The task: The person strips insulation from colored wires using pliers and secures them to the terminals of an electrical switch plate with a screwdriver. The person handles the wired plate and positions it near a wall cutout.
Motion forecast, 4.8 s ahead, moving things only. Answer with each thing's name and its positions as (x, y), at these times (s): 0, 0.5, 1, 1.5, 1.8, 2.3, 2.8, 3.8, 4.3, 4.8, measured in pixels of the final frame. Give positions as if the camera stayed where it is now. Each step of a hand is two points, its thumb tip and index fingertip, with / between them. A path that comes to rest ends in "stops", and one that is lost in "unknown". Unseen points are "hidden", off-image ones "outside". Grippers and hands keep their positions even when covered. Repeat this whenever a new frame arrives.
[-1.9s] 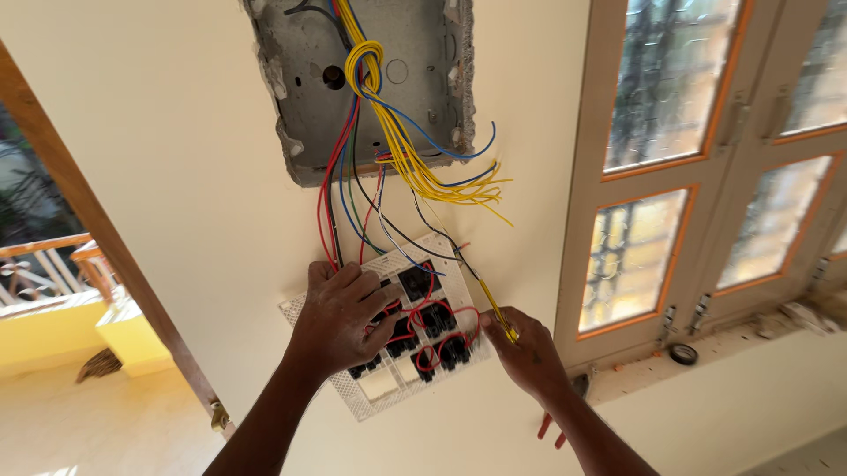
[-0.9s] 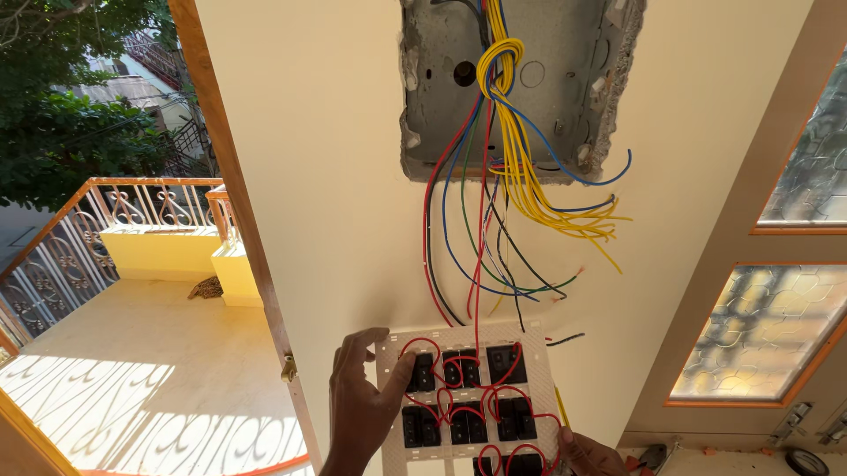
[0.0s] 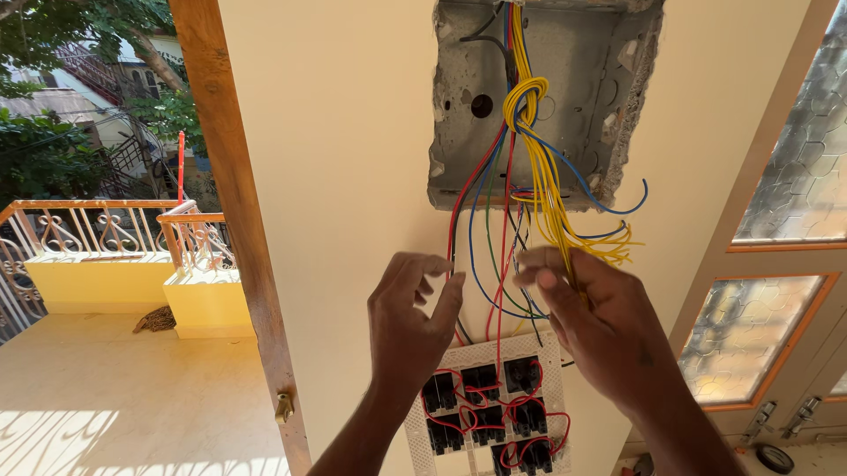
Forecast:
yellow screwdriver: (569, 267) (568, 175) (540, 135) (564, 214) (476, 377) (517, 447) (538, 464) (549, 453) (601, 267) (585, 206)
long black wire: (512, 225) (512, 225) (529, 259) (539, 273) (483, 299) (484, 307) (496, 304) (496, 287) (465, 250) (433, 316)
red, blue and yellow wire bunch: (520, 218) (529, 200) (526, 203) (522, 255) (522, 255) (522, 255) (522, 255) (522, 255) (522, 255) (539, 209)
left hand: (459, 278)/(449, 270) (472, 209)/(468, 203) (507, 181)/(477, 183) (503, 183)/(476, 185) (480, 238)/(479, 227) (492, 388)/(491, 391) (509, 410)/(501, 408) (502, 405)/(492, 409) (452, 288)/(443, 257) (515, 206)/(524, 189)
right hand: (546, 275)/(526, 271) (543, 201)/(542, 180) (515, 157)/(511, 161) (510, 194)/(510, 216) (458, 380)/(465, 397) (489, 426)/(498, 413) (518, 421)/(510, 446) (507, 432)/(522, 407) (535, 258)/(546, 252) (561, 227)/(569, 215)

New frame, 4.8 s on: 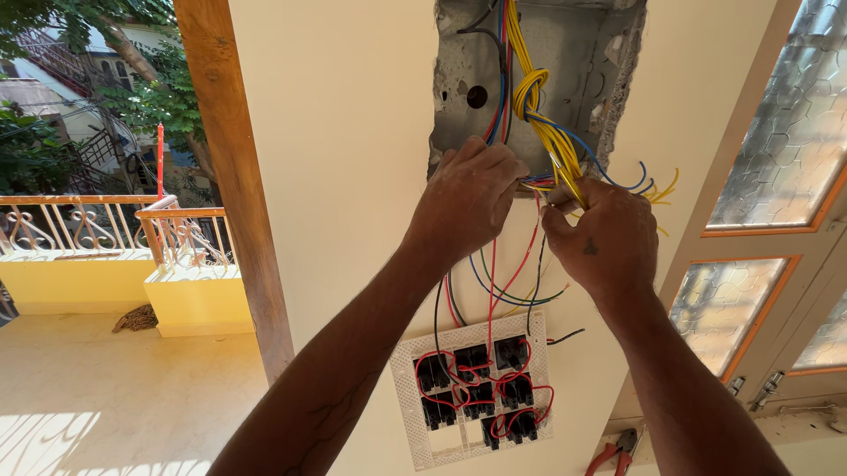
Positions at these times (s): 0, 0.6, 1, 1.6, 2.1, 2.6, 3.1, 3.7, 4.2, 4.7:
yellow screwdriver: (574, 192) (595, 187) (607, 151) (602, 170) (593, 153) (569, 195) (544, 327) (575, 192) (575, 191) (568, 165)
long black wire: (437, 311) (437, 311) (437, 311) (437, 311) (437, 311) (437, 311) (437, 311) (437, 311) (437, 311) (526, 191)
red, blue and yellow wire bunch: (539, 188) (546, 177) (540, 154) (534, 160) (559, 168) (556, 211) (541, 217) (548, 231) (555, 230) (572, 234)
dark grey wire: (537, 278) (565, 269) (577, 254) (574, 243) (559, 267) (545, 289) (531, 311) (528, 271) (534, 289) (534, 289)
left hand: (509, 192)/(518, 175) (528, 168)/(530, 167) (523, 172)/(520, 164) (527, 178)/(532, 158) (505, 194)/(512, 178) (551, 267)/(538, 262) (536, 241)/(537, 259) (546, 419)/(581, 418) (516, 264)/(497, 263) (540, 209)/(529, 213)
right hand: (552, 211)/(560, 200) (560, 198)/(566, 221) (558, 176)/(565, 182) (558, 187)/(558, 173) (565, 182)/(573, 163) (534, 224)/(577, 257) (552, 319)/(527, 297) (555, 210)/(553, 204) (533, 219)/(561, 220) (540, 212)/(573, 212)

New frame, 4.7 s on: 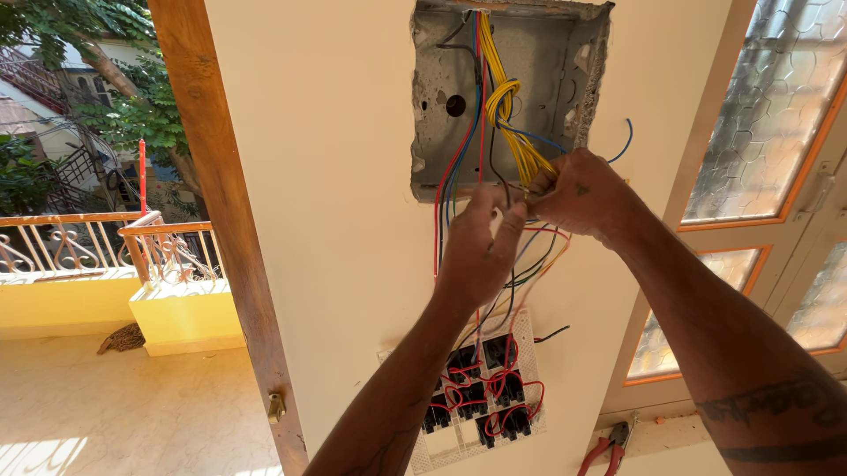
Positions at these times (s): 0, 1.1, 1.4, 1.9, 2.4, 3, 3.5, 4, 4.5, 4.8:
yellow screwdriver: (545, 167) (557, 297) (546, 318) (562, 347) (553, 378) (570, 405) (595, 427) (615, 441) (662, 414) (657, 422)
long black wire: (503, 192) (518, 245) (516, 258) (534, 261) (489, 269) (497, 266) (478, 258) (491, 267) (456, 269) (453, 270)
red, blue and yellow wire bunch: (549, 231) (546, 237) (544, 240) (549, 239) (547, 238) (546, 236) (542, 239) (546, 248) (531, 256) (524, 255)
dark grey wire: (512, 297) (554, 264) (549, 271) (566, 281) (529, 271) (507, 273) (496, 275) (527, 274) (491, 276) (488, 279)
left hand: (520, 210)/(510, 214) (548, 382)/(553, 393) (514, 417)/(519, 426) (403, 387)/(420, 385) (477, 455)/(486, 447) (501, 378)/(523, 363) (515, 378)/(543, 362) (538, 379)/(570, 361) (519, 376)/(546, 351) (512, 369)/(539, 349)
right hand: (522, 213)/(553, 211) (527, 321)/(529, 332) (517, 327)/(518, 352) (545, 306)/(529, 326) (515, 352)/(500, 375) (510, 398)/(499, 392) (591, 405)/(594, 397) (601, 420)/(608, 430) (644, 407)/(655, 412) (643, 412)/(659, 417)

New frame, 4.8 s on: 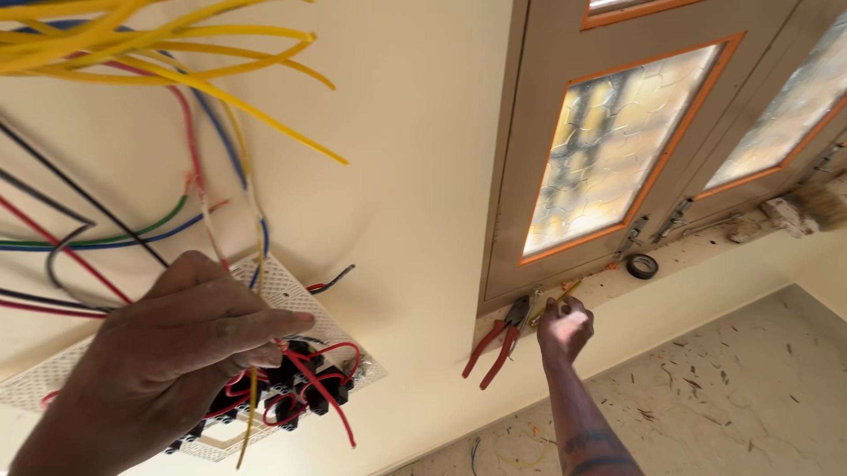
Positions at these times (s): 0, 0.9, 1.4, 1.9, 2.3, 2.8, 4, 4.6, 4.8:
red-handled pliers: (503, 336) (501, 348) (439, 426) (296, 445) (311, 431) (295, 440) (298, 417) (310, 421) (310, 415)
long black wire: (86, 196) outside outside outside outside outside outside outside (2, 216)
red, blue and yellow wire bunch: (212, 139) (178, 138) (165, 107) stops
dark grey wire: (77, 231) (8, 252) outside outside (7, 246) (35, 239) (44, 235) (52, 233) (68, 238)
left hand: (260, 356)/(300, 316) (192, 455)/(191, 420) (126, 417)/(104, 313) (97, 440)/(135, 415) (129, 457)/(166, 428) (154, 446)/(194, 404) (148, 432)/(190, 409) (156, 439)/(205, 410) (174, 465)/(211, 426)
right hand: (544, 288)/(563, 287) (492, 315)/(494, 335) (432, 439)/(414, 384) (323, 474)/(360, 371) (337, 451)/(357, 392) (313, 455)/(344, 399) (324, 441)/(351, 382) (321, 451)/(357, 395) (303, 441)/(350, 406)

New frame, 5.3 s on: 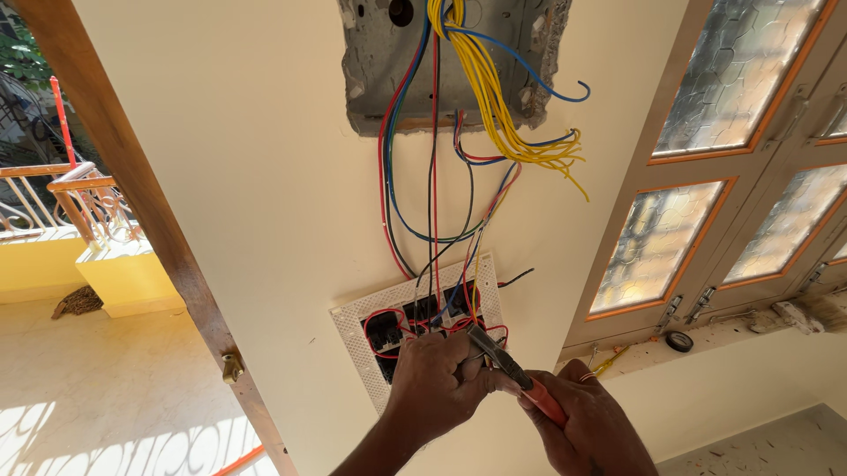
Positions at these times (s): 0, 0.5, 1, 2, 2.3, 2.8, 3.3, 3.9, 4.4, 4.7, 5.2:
red-handled pliers: (519, 376) (512, 370) (560, 390) (562, 381) (569, 377) (537, 359) stops
long black wire: (430, 218) (419, 218) (429, 218) (429, 218) (429, 218) (429, 218) (421, 211) (411, 211) (426, 208) (429, 209) (431, 214)
dark grey wire: (461, 234) (450, 230) (438, 235) (425, 248) (436, 241) (447, 237) (415, 226) (432, 227) (447, 228) stops
left hand: (509, 377)/(468, 376) (464, 353)/(447, 387) (429, 355)/(424, 319) (466, 385)/(462, 382) (467, 356)/(463, 350) (434, 350)/(434, 345) (389, 314)/(390, 306) (427, 328)/(434, 311) (440, 327)/(456, 304) (447, 329)/(462, 310) (448, 343)/(467, 327)
right hand: (525, 398)/(525, 382) (503, 380)/(491, 383) (544, 389)/(521, 390) (525, 399)/(580, 380) (548, 373)/(578, 366) (467, 271)/(467, 251) (428, 341)/(427, 291) (443, 354)/(444, 340) (453, 349)/(453, 330) (462, 349)/(465, 336) (475, 339)/(481, 325)

